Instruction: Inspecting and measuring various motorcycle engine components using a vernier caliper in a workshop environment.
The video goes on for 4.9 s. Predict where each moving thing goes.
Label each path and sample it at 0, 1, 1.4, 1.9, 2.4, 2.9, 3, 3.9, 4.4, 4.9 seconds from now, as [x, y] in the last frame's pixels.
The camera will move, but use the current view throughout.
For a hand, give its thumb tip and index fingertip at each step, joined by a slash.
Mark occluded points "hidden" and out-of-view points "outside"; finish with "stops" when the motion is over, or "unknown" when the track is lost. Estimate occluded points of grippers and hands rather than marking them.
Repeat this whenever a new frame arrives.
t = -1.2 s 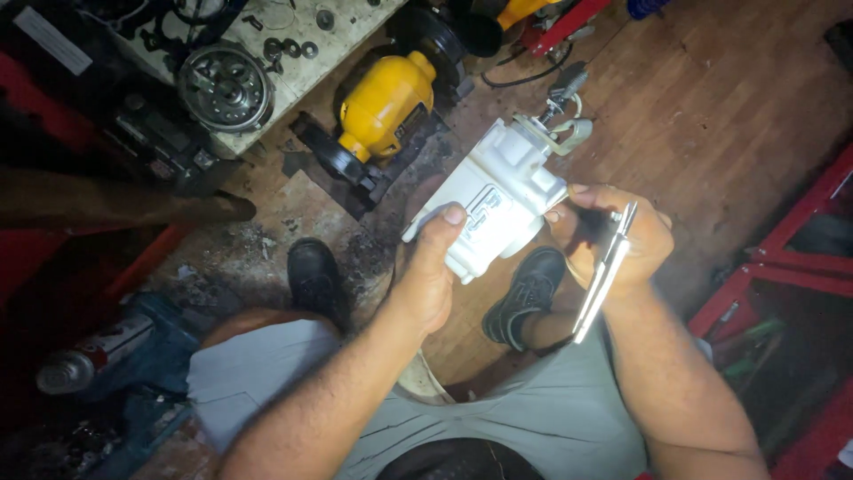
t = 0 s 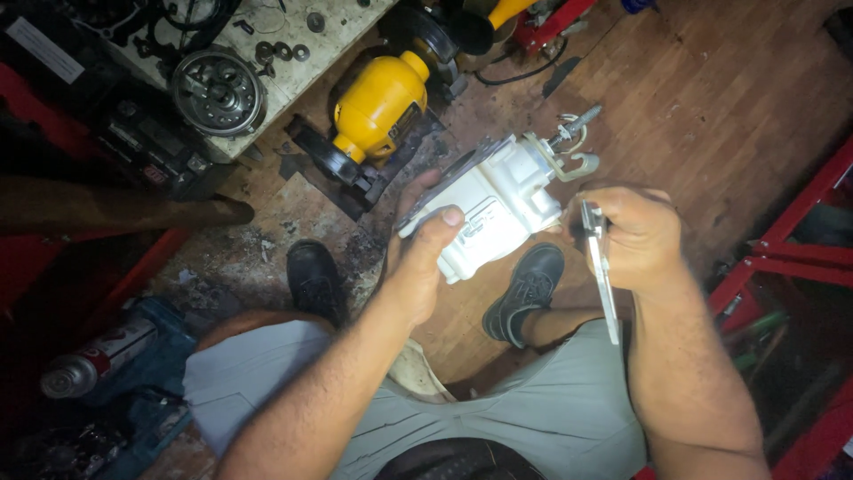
silver engine cylinder block with attached bracket and bolt: [482, 205] [442, 178] [475, 203] [475, 202] [450, 178] [427, 209] [425, 197] [391, 193] [446, 180] [457, 178]
steel vernier caliper: [598, 260] [579, 142] [565, 168] [575, 159] [652, 121] [634, 141] [625, 140] [602, 114] stops
left hand: [457, 213]/[440, 177] [406, 194]/[422, 181] [447, 204]/[462, 205] [427, 200]/[462, 202] [368, 198]/[442, 139] [309, 254]/[375, 119] [318, 251]/[362, 115] [293, 244]/[306, 172] [365, 248]/[377, 121] [384, 246]/[390, 118]
right hand: [546, 212]/[566, 214] [553, 186]/[584, 145] [536, 194]/[566, 164] [548, 183]/[570, 151] [622, 166]/[666, 115] [612, 173]/[673, 126] [604, 173]/[665, 129] [578, 148]/[633, 100] stops

